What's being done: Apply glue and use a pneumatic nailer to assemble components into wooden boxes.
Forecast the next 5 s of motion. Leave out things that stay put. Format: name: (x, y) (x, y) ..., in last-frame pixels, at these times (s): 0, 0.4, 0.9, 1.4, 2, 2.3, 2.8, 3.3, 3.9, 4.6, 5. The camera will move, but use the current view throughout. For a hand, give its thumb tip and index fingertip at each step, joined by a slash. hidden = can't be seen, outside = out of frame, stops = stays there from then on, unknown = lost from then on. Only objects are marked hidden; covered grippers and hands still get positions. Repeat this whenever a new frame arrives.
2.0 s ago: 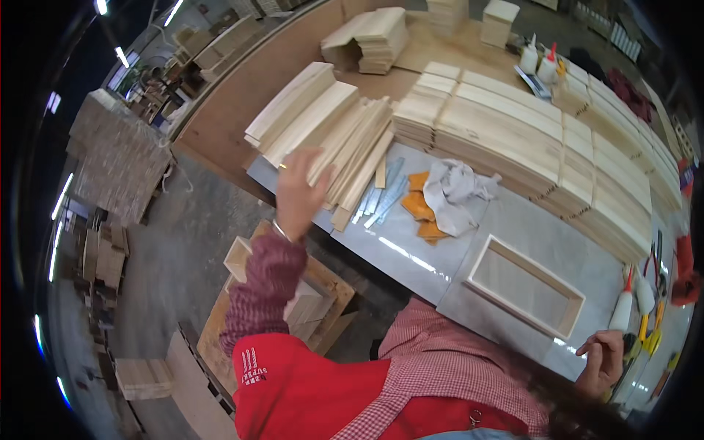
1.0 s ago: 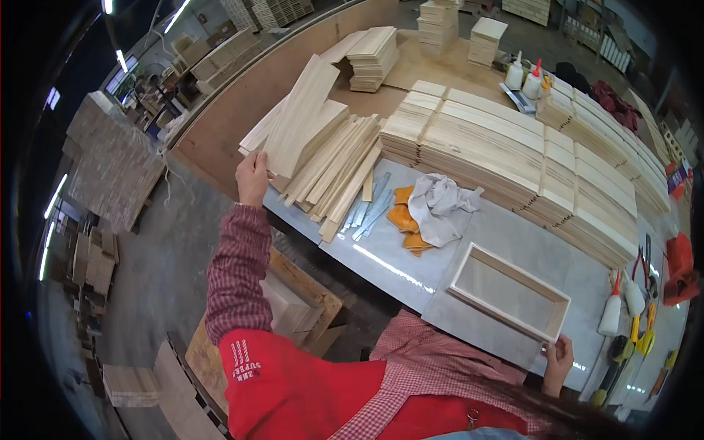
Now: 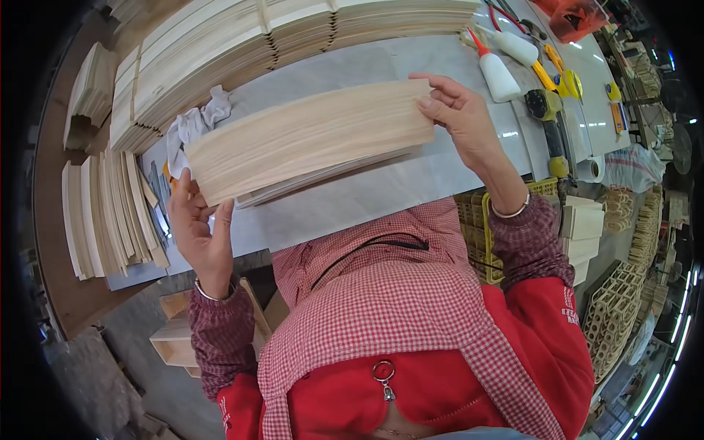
wide wooden panel: (310, 134) (323, 158) (323, 150) (324, 147) (319, 148) stops
narrow wooden strip: hidden hidden hidden hidden hidden hidden (142, 195) (144, 195) (153, 185) (304, 98) (311, 105)
left hand: (227, 199)/(200, 172) (249, 215)/(226, 191) (248, 209)/(233, 191) (239, 211)/(232, 195) (240, 212)/(239, 203) (247, 212)/(236, 198) (161, 236)/(155, 241) (167, 238)/(163, 244) (171, 276)/(175, 270) (208, 149)/(211, 142) (216, 151)/(219, 140)
right hand: (425, 99)/(419, 90) (415, 124)/(413, 110) (414, 119)/(412, 106) (430, 149)/(429, 143) (437, 151)/(434, 148) (443, 150)/(434, 142) (463, 140)/(455, 130) (459, 136)/(452, 129) (437, 112)/(427, 101) (405, 75)/(398, 65) (408, 85)/(403, 78)

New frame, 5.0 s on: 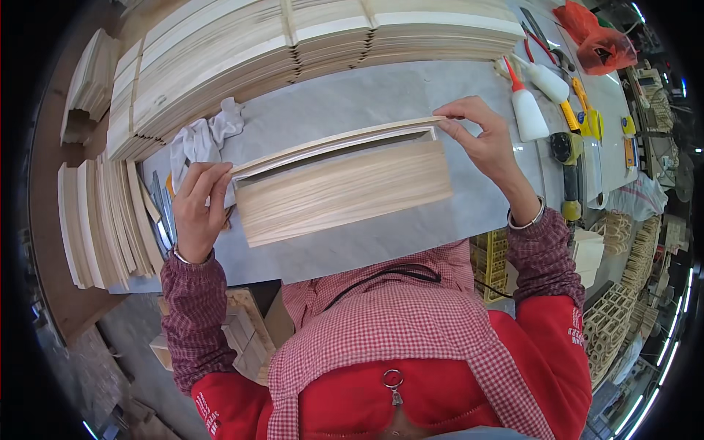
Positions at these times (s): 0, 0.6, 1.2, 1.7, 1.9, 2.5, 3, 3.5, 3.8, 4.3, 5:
narrow wooden strip: (338, 137) (334, 143) (336, 145) (335, 149) (333, 149) (329, 152) (330, 149) (335, 148) (337, 151) (355, 141) (358, 141)
left hand: (228, 179)/(231, 166) (230, 184)/(234, 174) (228, 180)/(230, 173) (229, 177)/(230, 172) (228, 179)/(229, 172) (249, 209)/(241, 191) (242, 208)/(236, 190) (240, 207)/(232, 185) (344, 221)/(322, 152) (367, 216)/(375, 152) (229, 226)/(223, 210)
right hand: (443, 125)/(439, 116) (438, 127)/(434, 119) (441, 124)/(437, 119) (440, 129)/(438, 127) (439, 129)/(435, 125) (456, 152)/(448, 138) (447, 160)/(442, 142) (447, 164)/(443, 138) (431, 195)/(415, 130) (426, 194)/(397, 135) (440, 198)/(441, 170)

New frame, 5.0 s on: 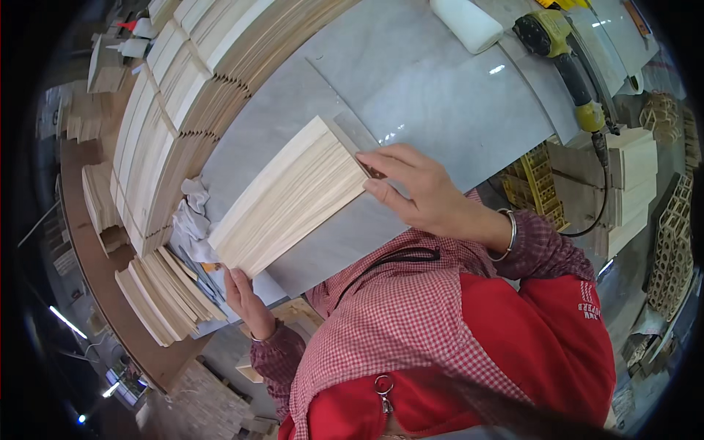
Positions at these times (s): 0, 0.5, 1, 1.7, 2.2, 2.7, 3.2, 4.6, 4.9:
wide wooden panel: (295, 200) (292, 203) (293, 205) (295, 205) (296, 203) (296, 208) (294, 208) (299, 195) (282, 214)
left hand: (232, 271)/(229, 257) (233, 272)/(232, 258) (248, 287)/(238, 271) (246, 285)/(236, 275) (246, 284)/(235, 271) (228, 266)/(221, 251) (229, 264)/(222, 250) (353, 213)/(310, 151) (358, 199)/(312, 142)
right hand: (375, 185)/(362, 155) (375, 188)/(361, 162) (386, 188)/(377, 176) (388, 189)/(380, 182) (391, 182)/(377, 166) (354, 154)/(339, 129) (354, 154)/(338, 128) (392, 195)/(375, 174) (391, 186)/(380, 167)

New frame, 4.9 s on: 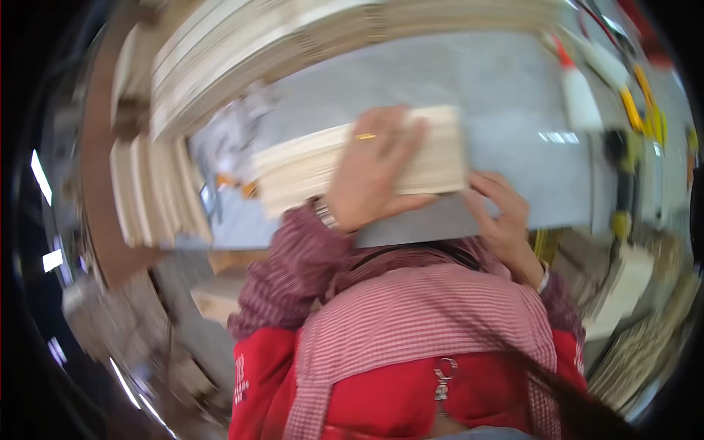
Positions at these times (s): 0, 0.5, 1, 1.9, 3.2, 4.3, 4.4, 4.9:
wide wooden panel: (357, 167) (396, 126) (416, 110) (365, 168) (369, 170) (404, 149) (453, 146) (375, 162)
narrow wooden strip: (341, 133) (380, 93) (402, 79) (354, 121) (363, 130) (399, 111) (456, 106) (376, 121)
left hand: (433, 191)/(430, 121) (457, 171)/(439, 116) (472, 160)/(458, 115) (286, 210)/(274, 196) (451, 198)/(424, 117) (422, 168)/(387, 113) (316, 169)/(288, 141) (289, 182)/(271, 162)
right hand: (467, 196)/(466, 175) (511, 170)/(507, 163) (523, 170)/(518, 165) (481, 189)/(478, 177) (483, 148)/(483, 124) (501, 136)/(506, 116) (502, 138)/(507, 117) (492, 137)/(500, 112)

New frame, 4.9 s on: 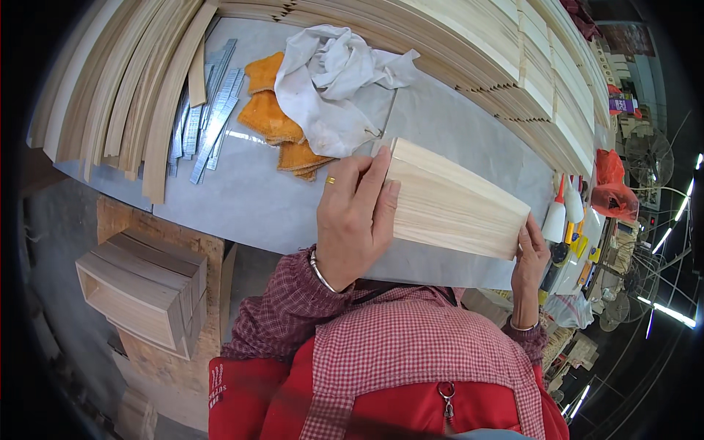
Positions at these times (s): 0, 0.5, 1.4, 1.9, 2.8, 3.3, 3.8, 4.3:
wide wooden panel: (462, 211) (462, 211) (451, 216) (449, 212) (468, 216) (487, 226) (487, 224) (482, 221)
narrow wooden strip: (469, 176) (468, 178) (454, 177) (453, 174) (462, 167) (489, 180) stops
left hand: (388, 188)/(388, 154) (384, 186)/(386, 156) (371, 180)/(374, 150) (364, 176)/(369, 146) (400, 188)/(406, 137) (467, 254)/(503, 215) (462, 244)/(499, 213) (461, 248)/(499, 211)
right hand: (523, 228)/(526, 212) (521, 228)/(526, 213) (514, 230)/(515, 218) (510, 228)/(512, 217) (504, 237)/(504, 221) (484, 255)/(492, 246) (483, 253)/(493, 248) (493, 252)/(504, 242)

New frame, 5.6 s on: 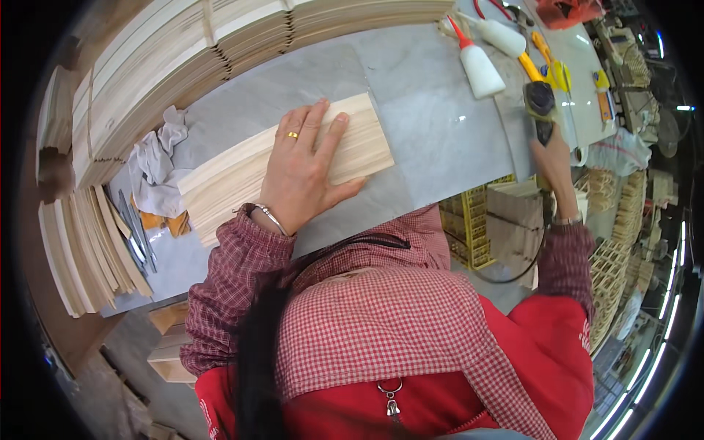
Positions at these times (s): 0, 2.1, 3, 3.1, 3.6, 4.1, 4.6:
yellow and black pneumatic nailer: (541, 119) (452, 81) (455, 96) (460, 98) (455, 106) (478, 167) (475, 170)
right hand: (541, 142)/(552, 123) (479, 134)/(468, 112) (496, 133)/(501, 118) (496, 138)/(502, 122) (494, 144)/(498, 127) (495, 226)/(490, 191) (489, 238)/(486, 212)

